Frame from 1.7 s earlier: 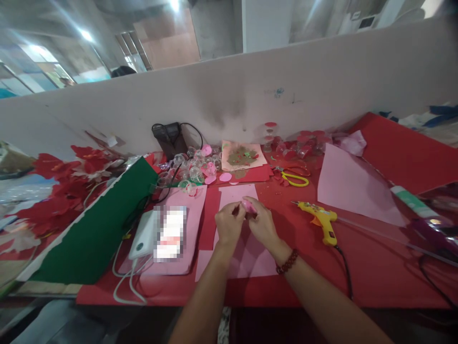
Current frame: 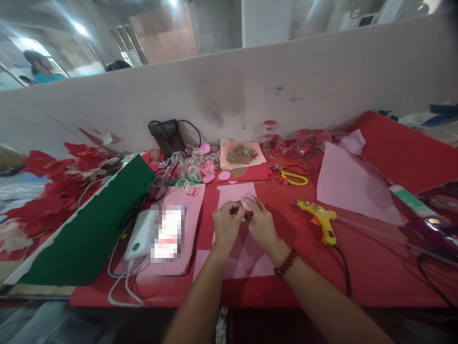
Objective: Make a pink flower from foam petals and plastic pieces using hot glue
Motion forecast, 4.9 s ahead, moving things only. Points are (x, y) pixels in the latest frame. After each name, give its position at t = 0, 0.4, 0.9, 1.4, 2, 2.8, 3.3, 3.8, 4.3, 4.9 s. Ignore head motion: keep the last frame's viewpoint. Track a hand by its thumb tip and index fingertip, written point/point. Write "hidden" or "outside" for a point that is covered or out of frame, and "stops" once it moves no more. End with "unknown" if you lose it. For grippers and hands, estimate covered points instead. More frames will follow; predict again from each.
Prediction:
left hand: (243, 207)/(244, 205) (235, 205)/(237, 202) (234, 206)/(239, 204) (241, 207)/(242, 198) (243, 205)/(243, 200) (242, 206)/(244, 204) (240, 206)/(242, 201) (237, 204)/(237, 200) (242, 207)/(244, 205) (236, 206)/(238, 207)

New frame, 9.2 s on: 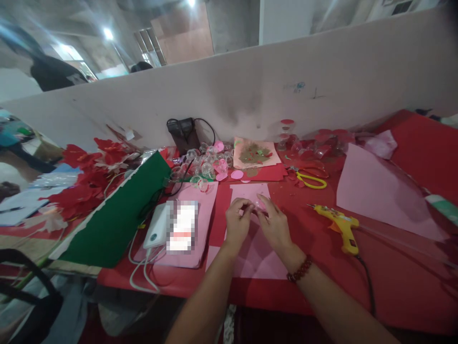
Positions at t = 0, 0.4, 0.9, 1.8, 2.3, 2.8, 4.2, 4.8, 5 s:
pink foam disc: (260, 204) (264, 206) (262, 208) (261, 202) (253, 202) (248, 201) (251, 202) stops
clear plastic ring piece: (258, 208) (260, 208) (258, 210) (256, 205) (251, 207) (246, 204) (251, 207) stops
left hand: (252, 207)/(254, 208) (244, 203)/(246, 200) (251, 209)/(257, 211) (244, 200)/(248, 198) (247, 202)/(248, 198) (245, 201)/(244, 190) (254, 206)/(250, 191) (259, 213)/(247, 189) (249, 201)/(253, 191)
right hand: (260, 210)/(256, 195) (255, 209)/(257, 196) (254, 213)/(255, 199) (256, 208)/(261, 195) (250, 213)/(256, 191) (260, 207)/(259, 202) (256, 211)/(256, 196) (260, 204)/(259, 194) (257, 208)/(256, 193)

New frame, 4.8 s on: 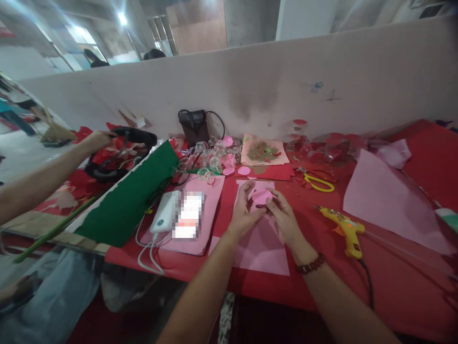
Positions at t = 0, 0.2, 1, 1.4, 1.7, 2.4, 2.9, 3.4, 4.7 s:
pink foam disc: (261, 197) (259, 196) (252, 201) (259, 203) (252, 211) (259, 204) (255, 196) (261, 194) (264, 192)
clear plastic ring piece: (259, 201) (259, 201) (251, 204) (257, 208) (251, 213) (257, 210) (254, 200) (259, 196) (260, 195)
left hand: (266, 208)/(255, 184) (258, 195)/(261, 187) (248, 192)/(254, 196) (260, 199)/(264, 200) (257, 206)/(257, 203) (259, 212)/(259, 193) (258, 203)/(256, 187) (259, 194)/(259, 185) (261, 198)/(261, 184)
right hand: (267, 200)/(266, 190) (264, 203)/(264, 189) (264, 200)/(261, 198) (262, 209)/(265, 206) (260, 217)/(261, 216) (266, 209)/(265, 207) (261, 198)/(261, 197) (269, 195)/(267, 196) (271, 194)/(271, 193)

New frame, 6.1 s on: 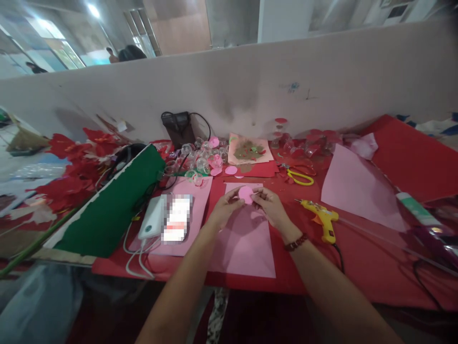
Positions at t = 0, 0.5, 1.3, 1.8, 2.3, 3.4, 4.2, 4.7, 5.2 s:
clear plastic ring piece: (243, 197) (238, 198) (239, 198) (234, 193) (232, 193) (247, 197) (245, 201) (251, 192) (245, 196)
left hand: (245, 200)/(245, 186) (240, 205)/(238, 190) (241, 204)/(239, 190) (236, 199)/(233, 188) (231, 196)/(228, 187) (240, 194)/(244, 197) (238, 196)/(242, 195) (232, 190)/(235, 197) (240, 194)/(242, 194)
right hand: (252, 195)/(252, 192) (248, 197)/(248, 197) (247, 196)/(249, 197) (256, 192)/(257, 195) (257, 201)/(252, 201) (247, 198)/(246, 186) (247, 201)/(244, 189) (255, 193)/(254, 180) (246, 200)/(244, 188)

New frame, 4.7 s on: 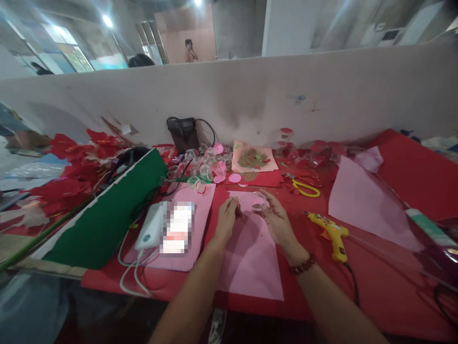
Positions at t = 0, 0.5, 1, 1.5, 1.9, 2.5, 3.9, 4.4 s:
clear plastic ring piece: (258, 204) (252, 208) (252, 210) (253, 209) (252, 210) (263, 207) (250, 211) (251, 211)
left hand: (238, 200)/(241, 208) (247, 205)/(249, 205) (245, 205)/(248, 205) (243, 208)/(248, 210) (243, 208)/(244, 209) (244, 216)/(248, 218) (241, 206)/(244, 207) (243, 207)/(245, 207)
right hand: (263, 206)/(262, 191) (254, 212)/(251, 199) (252, 213)/(251, 199) (254, 212)/(255, 198) (259, 211)/(257, 194) (258, 207)/(260, 192) (250, 218)/(248, 200) (250, 218)/(248, 202)

